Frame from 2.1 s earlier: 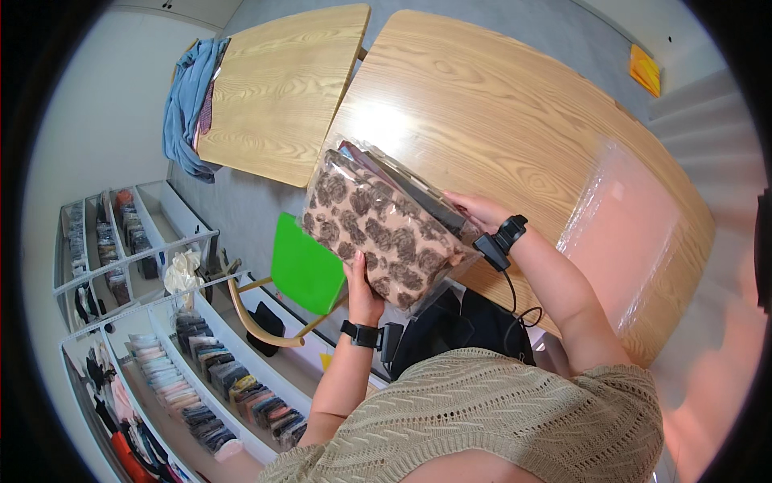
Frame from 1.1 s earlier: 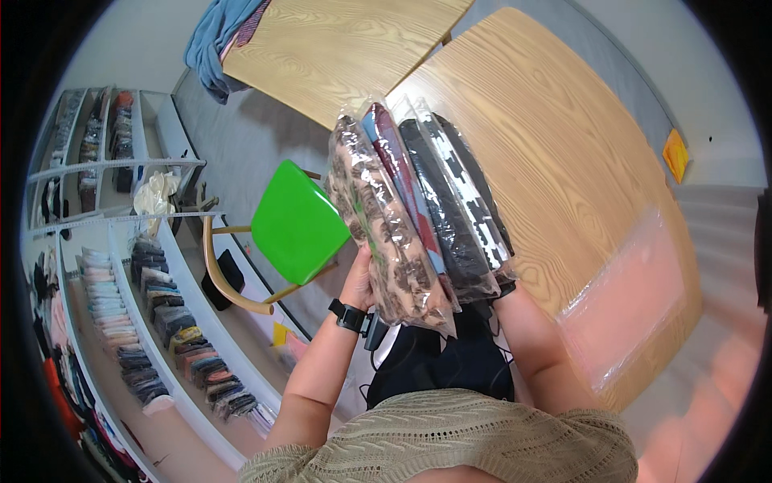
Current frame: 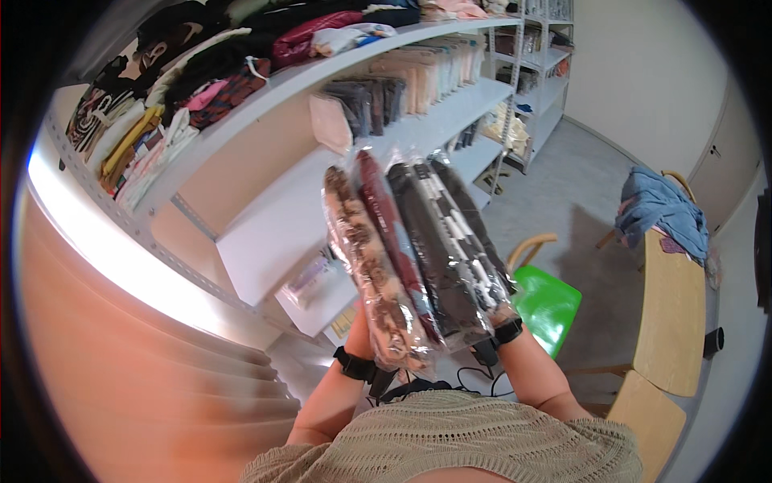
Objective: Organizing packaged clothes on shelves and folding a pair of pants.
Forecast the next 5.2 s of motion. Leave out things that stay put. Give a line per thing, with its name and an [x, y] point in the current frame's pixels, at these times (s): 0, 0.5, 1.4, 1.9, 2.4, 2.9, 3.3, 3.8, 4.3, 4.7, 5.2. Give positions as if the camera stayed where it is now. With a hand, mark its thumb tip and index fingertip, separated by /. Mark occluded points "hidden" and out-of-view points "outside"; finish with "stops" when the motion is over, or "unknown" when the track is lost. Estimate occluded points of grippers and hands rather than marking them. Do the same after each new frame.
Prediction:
stack of plastic-wrapped clothes: [416, 254] [293, 193] [332, 148] [327, 123] [331, 121] [326, 122] [327, 122] [323, 125] [321, 128] [338, 125] [338, 125]
left hand: [371, 285]/[392, 281] [281, 195]/[277, 187] unknown
right hand: [471, 268]/[463, 250] [333, 166]/[319, 173] [347, 103]/[341, 107] [359, 110]/[353, 116] [366, 111]/[364, 116] [331, 124]/[345, 133] [335, 141]/[345, 140] [323, 148]/[326, 156] [332, 154]/[336, 156] [360, 138]/[358, 140] [497, 144]/[497, 145]

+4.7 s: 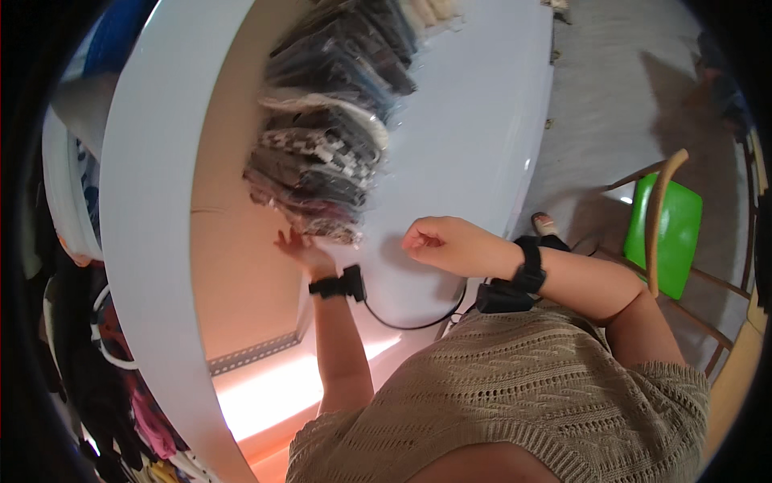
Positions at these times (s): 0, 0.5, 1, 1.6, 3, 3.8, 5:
left hand: [283, 236]/[280, 230] [523, 239]/[493, 263] [689, 257]/[680, 256] [688, 239]/[679, 243] unknown
right hand: [416, 250]/[411, 248] [739, 298]/[736, 284] unknown

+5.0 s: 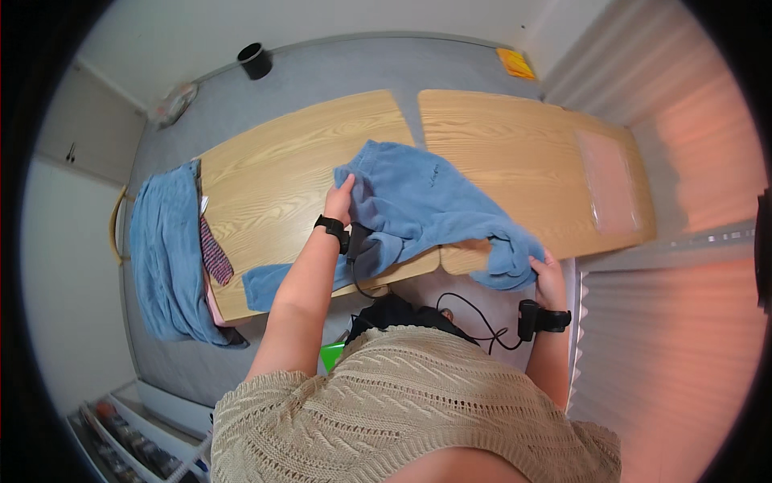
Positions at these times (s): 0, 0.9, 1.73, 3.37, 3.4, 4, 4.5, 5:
blue fleece pants: [428, 208] [568, 285] [548, 256] [487, 246] [489, 246] [461, 227] [358, 193] [429, 222]
left hand: [354, 173]/[361, 176] [591, 267]/[592, 260] [551, 199]/[553, 194] [542, 239]/[548, 211] [543, 239]/[547, 213] [584, 214]/[591, 189] [509, 95]/[496, 40] [326, 182]/[318, 170]
right hand: [530, 255]/[526, 241] [615, 287]/[625, 273] [649, 284]/[646, 270] [548, 238]/[553, 217] [549, 239]/[553, 217] [535, 273]/[535, 244] [530, 269]/[531, 258] [598, 255]/[602, 250]

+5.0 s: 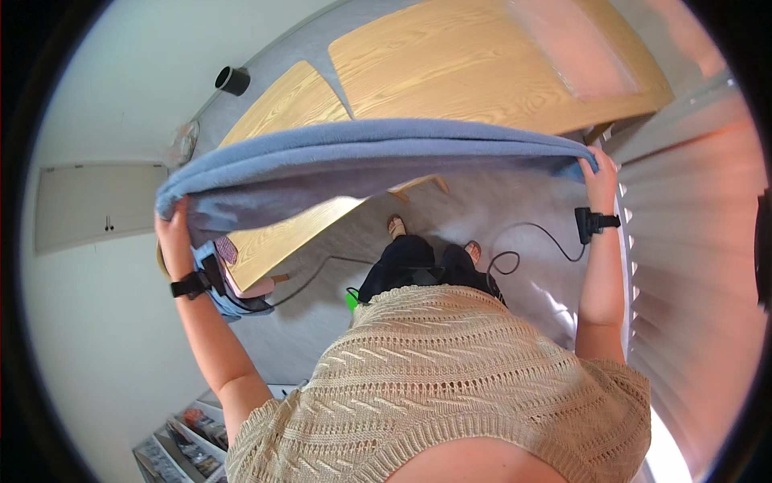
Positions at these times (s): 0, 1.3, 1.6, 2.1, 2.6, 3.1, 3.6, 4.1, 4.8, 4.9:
blue fleece pants: [368, 157] [388, 179] [387, 181] [382, 178] [382, 182] [392, 190] [391, 183] stops
left hand: [181, 193]/[179, 185] [356, 246]/[347, 233] [354, 242]/[353, 231] [359, 240]/[358, 230] [363, 234]/[365, 224] [344, 248]/[345, 235] [331, 234]/[331, 233] [319, 250]/[316, 249] [370, 237]/[374, 215] [379, 229]/[380, 206]
right hand: [581, 156]/[587, 148] [521, 120]/[530, 128] [533, 125]/[547, 127] [479, 126]/[479, 116] [393, 223]/[384, 215] [419, 223]/[406, 216] [440, 193]/[435, 186] [438, 178]/[443, 177] stops

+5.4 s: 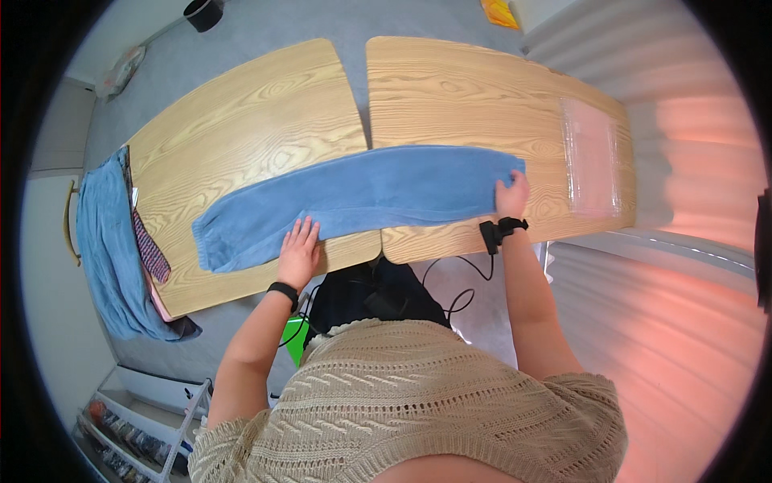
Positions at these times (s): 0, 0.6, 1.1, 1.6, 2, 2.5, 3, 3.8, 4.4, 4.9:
blue fleece pants: [368, 191] [374, 190] [374, 188] [339, 198] [335, 200] [334, 200] [336, 198] [350, 195] [350, 197] [334, 203]
left hand: [314, 246]/[316, 221] [308, 248]/[313, 222] [307, 245]/[312, 220] [312, 247]/[316, 220] [315, 247]/[319, 220] [316, 248]/[320, 220] [314, 247]/[319, 219] [326, 249]/[331, 220] [334, 249]/[340, 219] [342, 249]/[347, 222]
right hand: [496, 177]/[507, 169] [520, 169]/[519, 165] [516, 165]/[509, 160] [397, 210]/[391, 178] [399, 214]/[391, 182] [391, 213]/[379, 182] [416, 197]/[403, 170] [447, 183]/[455, 168] [451, 190]/[437, 187] [401, 219]/[407, 195]

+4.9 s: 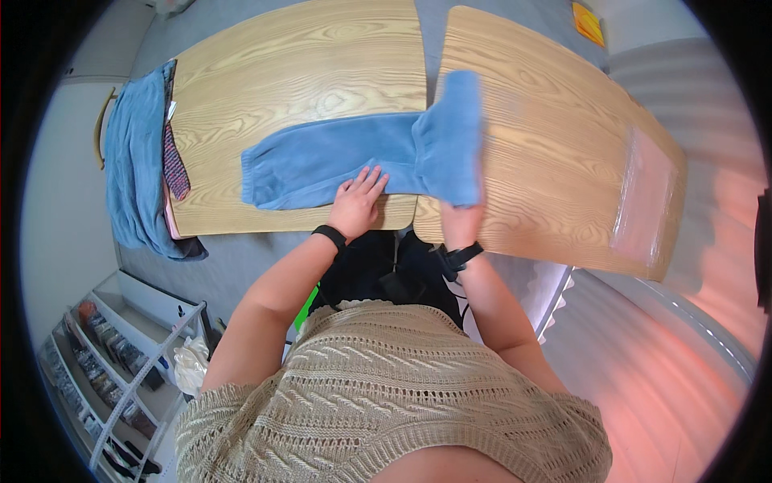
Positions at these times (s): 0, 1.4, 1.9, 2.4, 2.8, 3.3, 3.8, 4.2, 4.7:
blue fleece pants: [376, 153] [360, 169] [392, 150] [393, 153] [360, 158] [400, 155] [401, 153] [401, 151] [390, 153]
left hand: [373, 202]/[385, 176] [281, 178]/[269, 176] [382, 159]/[360, 143] [400, 168]/[391, 147] [272, 185]/[263, 171] [365, 203]/[383, 177] [362, 202]/[380, 175] [372, 198]/[393, 167] [371, 195]/[392, 165]
right hand: [440, 187]/[453, 164] [414, 199]/[398, 178] [400, 193]/[391, 172] [392, 201]/[389, 171] [399, 196]/[392, 168] [512, 171]/[513, 164] [466, 176]/[484, 143] [477, 164]/[489, 139] [424, 178]/[425, 149]

